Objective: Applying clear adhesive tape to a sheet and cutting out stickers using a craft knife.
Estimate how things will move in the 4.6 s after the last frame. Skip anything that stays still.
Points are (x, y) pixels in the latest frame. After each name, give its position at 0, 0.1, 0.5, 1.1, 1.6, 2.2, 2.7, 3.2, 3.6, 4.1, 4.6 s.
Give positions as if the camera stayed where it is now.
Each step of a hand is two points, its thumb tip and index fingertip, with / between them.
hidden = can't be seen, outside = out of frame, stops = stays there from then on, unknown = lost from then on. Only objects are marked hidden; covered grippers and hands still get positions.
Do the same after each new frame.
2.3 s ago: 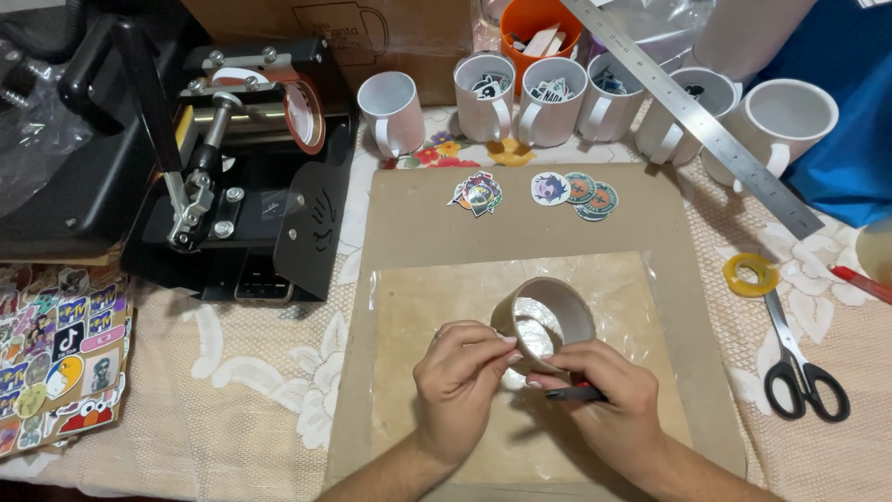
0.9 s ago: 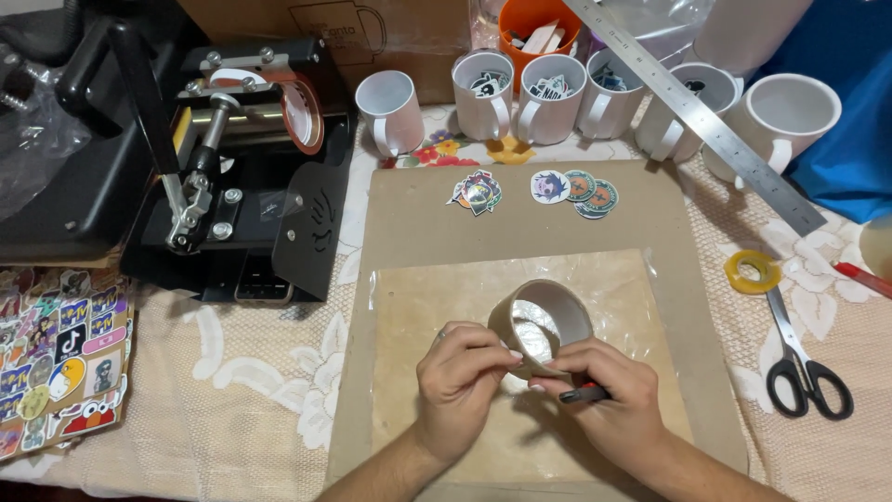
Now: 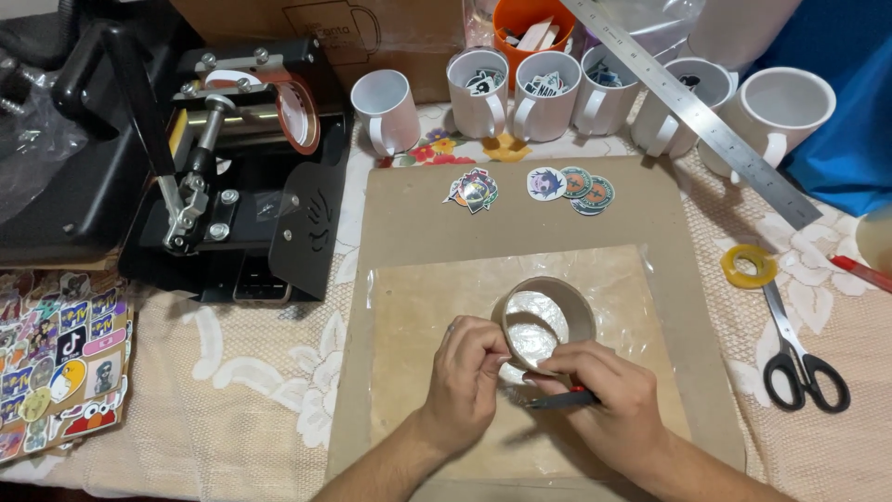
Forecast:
roll of clear packing tape: (545, 325) (546, 322) (545, 321) (544, 321) (546, 319) (517, 349) (547, 329) (559, 334) (627, 351) (683, 379) (674, 346)
black and red craft knife: (569, 399) (576, 393) (574, 391) (576, 392) (578, 388) (563, 389) (615, 360) (623, 364) (692, 388) (763, 409) (749, 374)
left hand: (494, 349)/(503, 356) (496, 350)/(502, 352) (510, 347)/(515, 336) (501, 351)/(506, 353) (514, 346)/(513, 338) (469, 305)/(474, 313) (463, 317)/(463, 315) (484, 321)/(477, 309) (436, 343)/(436, 342) (362, 389)/(344, 352) (336, 376)/(333, 377)
right hand: (534, 377)/(546, 370) (532, 376)/(546, 368) (530, 376)/(546, 365) (532, 377)/(545, 367) (534, 374)/(548, 360) (548, 372)/(549, 333) (565, 364)/(577, 316) (586, 368)/(591, 307) (675, 394)/(669, 348) (714, 427)/(722, 364) (710, 387)/(709, 324)

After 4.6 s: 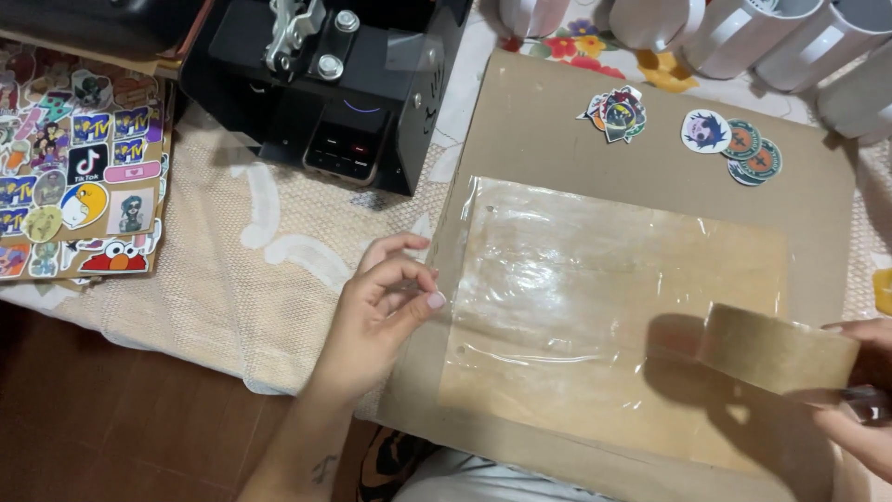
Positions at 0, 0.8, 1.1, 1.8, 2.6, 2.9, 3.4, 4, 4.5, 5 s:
roll of clear packing tape: (778, 353) outside outside outside outside outside outside outside outside outside
black and red craft knife: (864, 406) outside outside outside outside outside outside outside outside (817, 411)
left hand: (442, 297)/(435, 297) (451, 316)/(446, 308) (462, 329)/(457, 319) (493, 333)/(469, 270) (510, 383)/(531, 315) (575, 473)/(618, 365) (722, 485)/(762, 400) (745, 487)/(796, 410) (761, 497)/(792, 411) (765, 497)/(801, 416)
right hand: (804, 404)/(835, 343) outside outside outside (879, 474)/(883, 387) (877, 464)/(877, 378) (884, 468)/outside outside outside (791, 481)/(828, 430)

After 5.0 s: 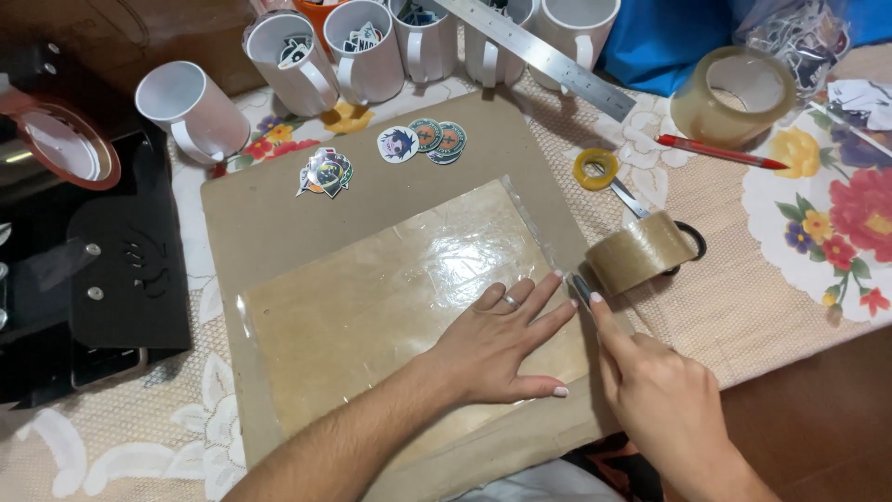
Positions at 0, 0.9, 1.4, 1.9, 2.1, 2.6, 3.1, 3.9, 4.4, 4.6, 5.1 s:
roll of clear packing tape: (637, 252) (637, 252) (616, 239) (596, 227) (582, 245) (566, 265) (540, 248) (656, 208) (634, 213) (618, 218) (594, 225)
black and red craft knife: (583, 290) (725, 254) (690, 208) (655, 162) (655, 186) (642, 222) (588, 226) (685, 190) (667, 198) (653, 204) (607, 218)
left hand: (565, 389)/(571, 303) (576, 391)/(575, 300) (595, 376)/(584, 286) (511, 285)/(509, 304) (455, 243)/(495, 238) (499, 270)/(501, 258) (414, 254)/(410, 255) (259, 358)/(254, 359) (291, 360)/(203, 316) (303, 357)/(221, 317) (310, 358)/(244, 322)
right hand: (601, 355)/(594, 300) (724, 283)/(722, 248) unknown

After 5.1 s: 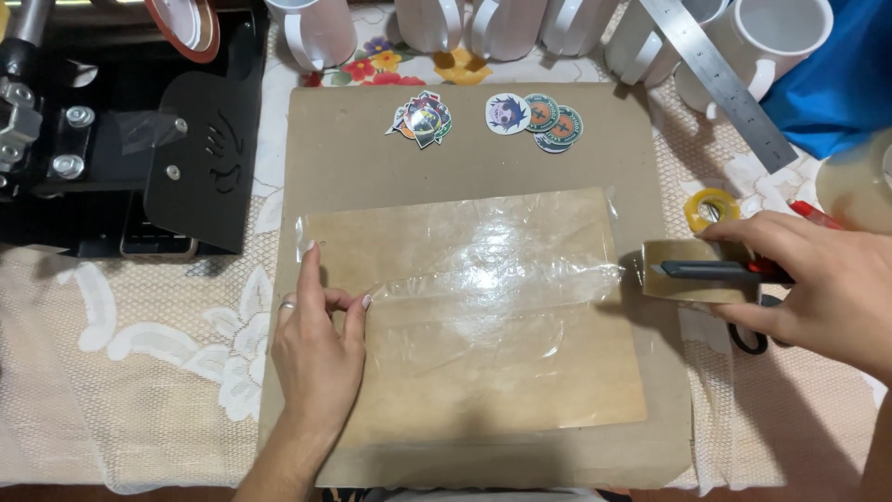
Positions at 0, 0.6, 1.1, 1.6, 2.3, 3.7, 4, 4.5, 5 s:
roll of clear packing tape: (700, 271) (686, 270) (683, 266) (675, 265) (694, 257) (694, 257) (694, 257) (694, 257) (727, 204)
black and red craft knife: (725, 271) (692, 270) (691, 268) (717, 266) (696, 312) (639, 273) (641, 290) (758, 267) (793, 155)
left hand: (363, 304)/(314, 248) (380, 329)/(368, 266) (534, 396)/(546, 295) (614, 373)/(616, 287) (609, 369)/(609, 296) (603, 371)/(622, 291) (602, 369)/(621, 289) (611, 376)/(633, 286) (626, 369)/(642, 281)
right hand: (716, 303)/(709, 236) (693, 297)/(690, 239) (697, 297)/(683, 227) (722, 296)/(726, 227) (687, 340)/(733, 298) (637, 329)/(653, 283) (637, 352)/(659, 303) (747, 320)/(781, 265) (801, 206)/(802, 189)

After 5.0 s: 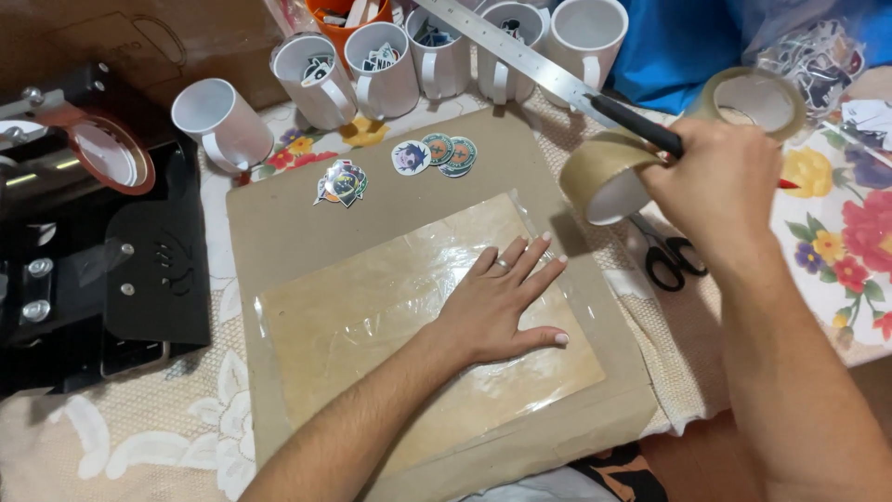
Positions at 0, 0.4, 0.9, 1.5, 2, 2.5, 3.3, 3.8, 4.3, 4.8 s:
roll of clear packing tape: (610, 177) (583, 160) stops
black and red craft knife: (637, 124) (589, 100) (378, 296) (398, 292) (493, 199) (506, 195) (498, 211) (500, 202) (499, 208) (495, 209)
left hand: (565, 341)/(561, 262) (412, 382)/(371, 313) (376, 399)/(296, 343) (373, 396)/(290, 347) (475, 393)/(443, 310) (410, 385)/(371, 314) (421, 384)/(351, 325) (395, 378)/(321, 344) (340, 368)/(294, 364) (313, 349)/(291, 364)
right hand: (659, 161)/(657, 148) (598, 143)/(610, 106) (384, 342)/(414, 312) (413, 332)/(438, 300) (487, 227)/(498, 229) (505, 220)/(504, 216) (494, 225)/(501, 229) stops

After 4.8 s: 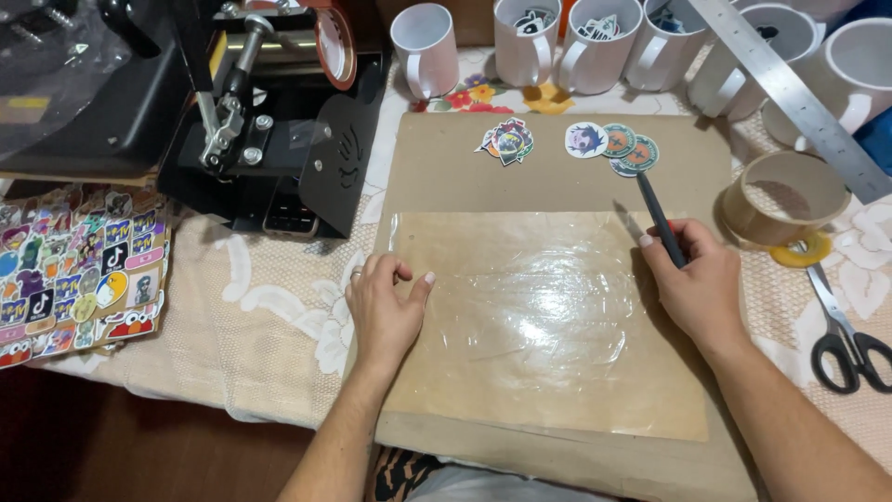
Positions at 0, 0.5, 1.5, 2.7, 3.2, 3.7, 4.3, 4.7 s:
black and red craft knife: (661, 219) (655, 221) (451, 290) (532, 266) (532, 261) (526, 260) (517, 274) (428, 291)
left hand: (429, 278)/(407, 283) (387, 277)/(392, 263) (389, 301)/(402, 289) (428, 333)/(421, 280) (419, 327)/(402, 286) (439, 342)/(423, 296) (429, 327)/(394, 288) (423, 333)/(412, 302)
right hand: (648, 239)/(651, 244) (645, 240)/(645, 236) (483, 310)/(470, 288) (533, 277)/(535, 263) (533, 273)/(533, 255) (530, 271)/(528, 254) (519, 285)/(519, 263) (455, 309)/(444, 290)

